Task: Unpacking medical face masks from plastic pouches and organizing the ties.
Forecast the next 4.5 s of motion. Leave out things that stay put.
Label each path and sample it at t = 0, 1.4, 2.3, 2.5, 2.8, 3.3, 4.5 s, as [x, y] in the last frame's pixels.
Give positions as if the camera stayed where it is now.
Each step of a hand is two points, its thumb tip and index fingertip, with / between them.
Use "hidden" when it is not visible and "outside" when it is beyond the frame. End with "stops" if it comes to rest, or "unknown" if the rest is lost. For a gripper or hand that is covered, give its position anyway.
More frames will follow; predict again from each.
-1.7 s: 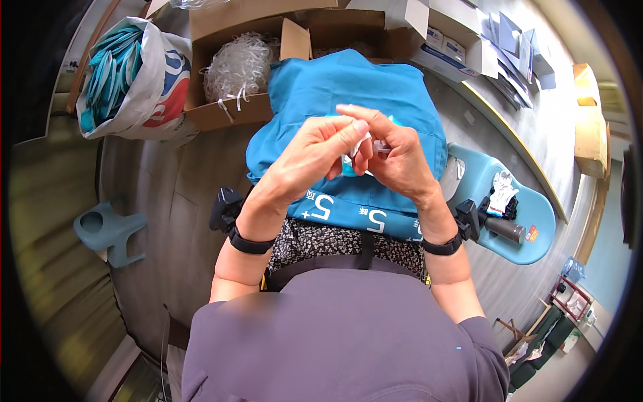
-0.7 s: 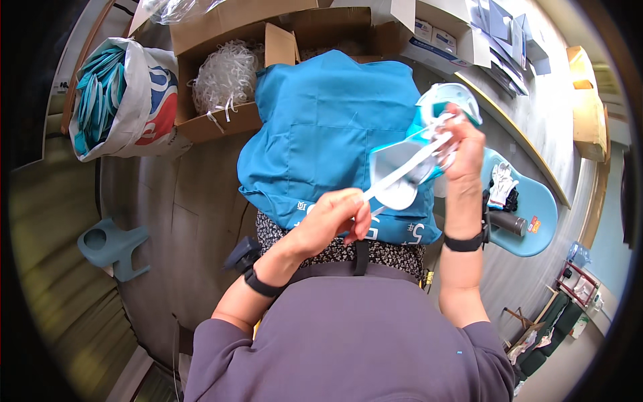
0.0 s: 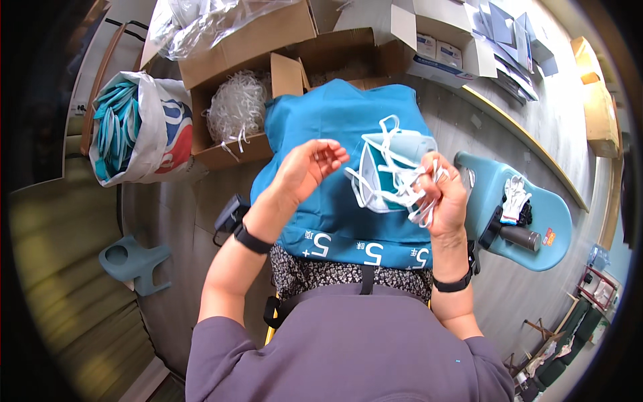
teal folded face mask: [402, 151] [317, 203] [400, 152] [379, 165] [353, 147] [353, 155] [363, 186]
teal folded face mask: hidden [346, 179] [338, 167] stops
bunch of white elastic ties: [414, 186] [340, 239] [375, 244] stops
left hand: [324, 142]/[334, 146] [319, 146]/[321, 163] [375, 157]/[371, 150] [396, 182]/[393, 171] [379, 170]/[374, 160] [379, 177]/[374, 170] [372, 214]/[370, 209]
right hand: [440, 160]/[428, 169] [355, 281]/[346, 259] [452, 154]/[445, 155] [430, 151]/[425, 149] [385, 177]/[392, 172] [383, 179]/[389, 176] [421, 160]/[420, 160]

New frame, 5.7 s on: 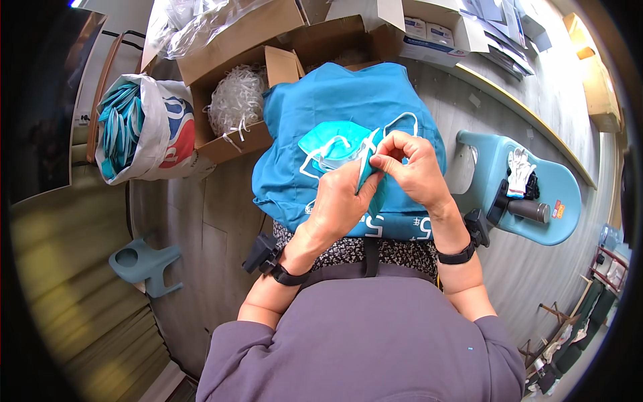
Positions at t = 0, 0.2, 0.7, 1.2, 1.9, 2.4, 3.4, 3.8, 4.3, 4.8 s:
teal folded face mask: [371, 176] [369, 168] [398, 174] [373, 188] [336, 208] [302, 195] [298, 230] [309, 233] [311, 234] [330, 247]
teal folded face mask: [335, 141] [335, 141] [335, 141] [335, 141] [335, 141] [333, 144] [297, 141] [310, 152] [281, 151] [329, 125]
left hand: [376, 176]/[374, 167] [374, 177]/[371, 169] [379, 199]/[384, 191] [363, 201]/[374, 192] [299, 201]/[316, 195] [306, 147]/[305, 148] [313, 155]/[325, 164] [326, 167]/[326, 156] [303, 161]/[306, 153] [331, 168]/[336, 155]
right hand: [372, 160]/[378, 158] [374, 151]/[379, 153] [409, 126]/[411, 130] [387, 189]/[393, 191] [361, 145]/[373, 135] [356, 155]/[358, 155] [369, 145]/[359, 121] [365, 141]/[364, 145] [362, 158]/[362, 133] [340, 160]/[344, 150]

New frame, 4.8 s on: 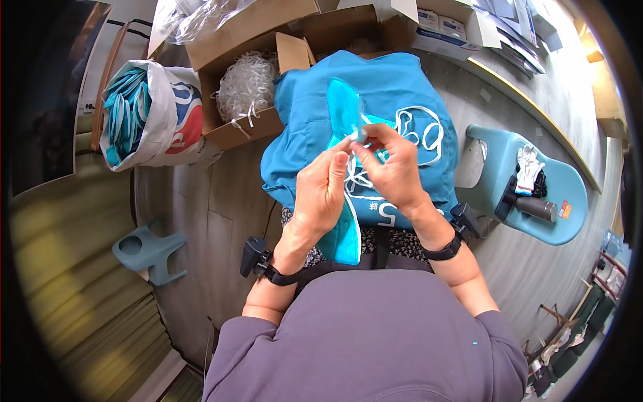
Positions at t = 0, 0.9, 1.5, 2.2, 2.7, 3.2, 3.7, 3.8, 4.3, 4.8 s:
teal folded face mask: [343, 236] [337, 222] [356, 221] [350, 235] [358, 238] [328, 241] [279, 229] [286, 222] [326, 231] [343, 214]
teal folded face mask: [345, 111] [368, 113] [374, 126] [401, 169] [396, 190] [349, 190] [279, 224] [286, 216] [353, 213] [365, 198]
teal folded face mask: [377, 136] [377, 136] [377, 136] [377, 136] [377, 136] [377, 136] [377, 136] [377, 136] [357, 137] [365, 122]
left hand: [347, 154]/[351, 142] [344, 154]/[336, 148] [367, 156]/[363, 145] [374, 181]/[377, 169] [371, 182]/[370, 179] [308, 188]/[301, 189] [260, 175]/[263, 200] [277, 175]/[267, 198] [353, 164]/[345, 166] [355, 153]/[348, 150]
right hand: [354, 147]/[359, 137] [377, 137]/[379, 142] [368, 143]/[375, 142] [400, 125]/[392, 113] [387, 161]/[393, 162] [392, 133]/[394, 137] [371, 155]/[375, 146] [356, 166]/[364, 157] [363, 169]/[364, 162] [366, 149]/[367, 146]

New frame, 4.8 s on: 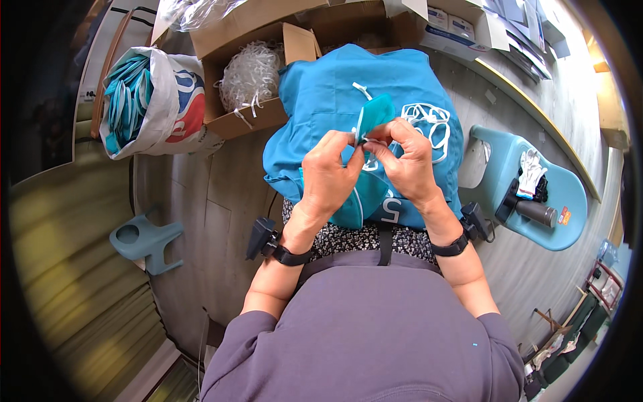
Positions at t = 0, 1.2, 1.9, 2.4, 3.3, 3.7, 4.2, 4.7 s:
teal folded face mask: [347, 209] [316, 219] [344, 223] [305, 233] [288, 230] [312, 185] [343, 129] [126, 121]
teal folded face mask: [370, 194] [329, 209] [361, 212] [311, 225] [294, 220] [317, 174] [343, 123] [126, 121]
teal folded face mask: [374, 117] [336, 147] [330, 130] [308, 144] [297, 136] [304, 142] [344, 128] [124, 121]
left hand: [362, 148]/[354, 144] [314, 164]/[312, 160] [347, 159]/[342, 142] [305, 164]/[305, 150] [289, 162]/[288, 146] [265, 114]/[296, 108] [337, 142]/[336, 131] [136, 125]/[137, 131]
right hand: [373, 144]/[374, 141] [422, 129]/[414, 121] [360, 155]/[362, 155] [440, 101]/[435, 95] [378, 130]/[368, 123] [352, 154]/[338, 139] [360, 132]/[361, 115] [414, 135]/[407, 132]

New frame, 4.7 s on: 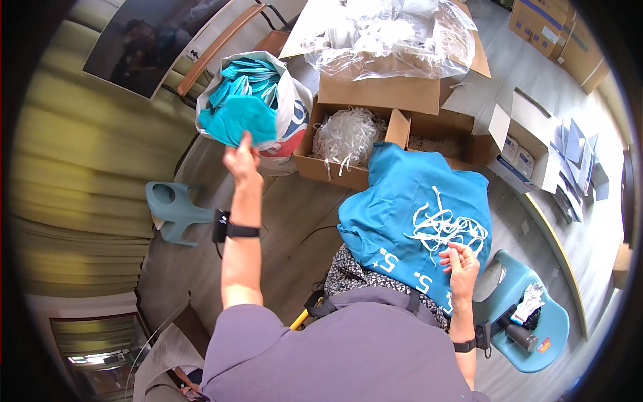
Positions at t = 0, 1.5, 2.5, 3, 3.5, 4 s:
bunch of white elastic ties: [447, 228] [417, 217] hidden hidden hidden hidden
left hand: [246, 130]/[245, 135] [360, 179]/[354, 155] [363, 148]/[356, 123] [415, 190]/[403, 160] [431, 177]/[429, 167] [421, 169]/[424, 162]
right hand: [453, 248]/[449, 244] [411, 232]/[409, 224] [476, 233]/[492, 222] [481, 249]/[472, 262] [519, 162]/[515, 166] [488, 157]/[511, 155]

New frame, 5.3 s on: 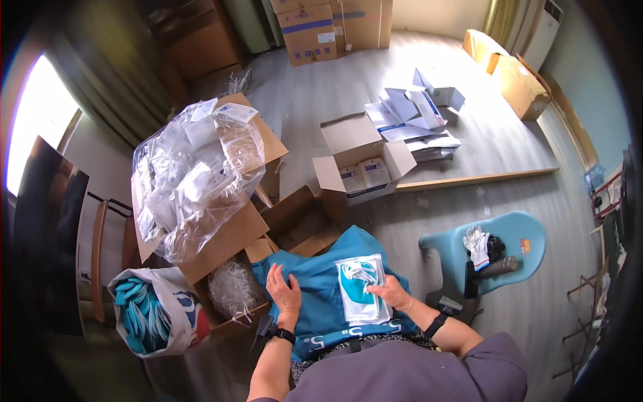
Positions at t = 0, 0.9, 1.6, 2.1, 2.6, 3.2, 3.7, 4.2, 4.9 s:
stack of white mask pouches: [364, 289] [380, 294] [299, 307] [324, 335] [309, 341] stops
single white mask pouch: hidden hidden hidden [335, 325] [333, 329] [349, 320] [375, 333] [337, 327] [340, 337]
left hand: [292, 277]/[283, 269] [340, 331]/[332, 310] [303, 296]/[301, 277] [338, 317]/[335, 305] [340, 317]/[334, 316] [354, 322]/[355, 324] [352, 354]/[346, 356] [314, 301]/[308, 302] [338, 308]/[329, 309]
right hand: [369, 288]/[363, 280] [379, 299]/[386, 279] [390, 334]/[388, 327] [357, 306]/[356, 297] [346, 310]/[347, 311] [344, 295]/[352, 299] [364, 282]/[371, 285] [340, 295]/[344, 284] [337, 296]/[344, 300]

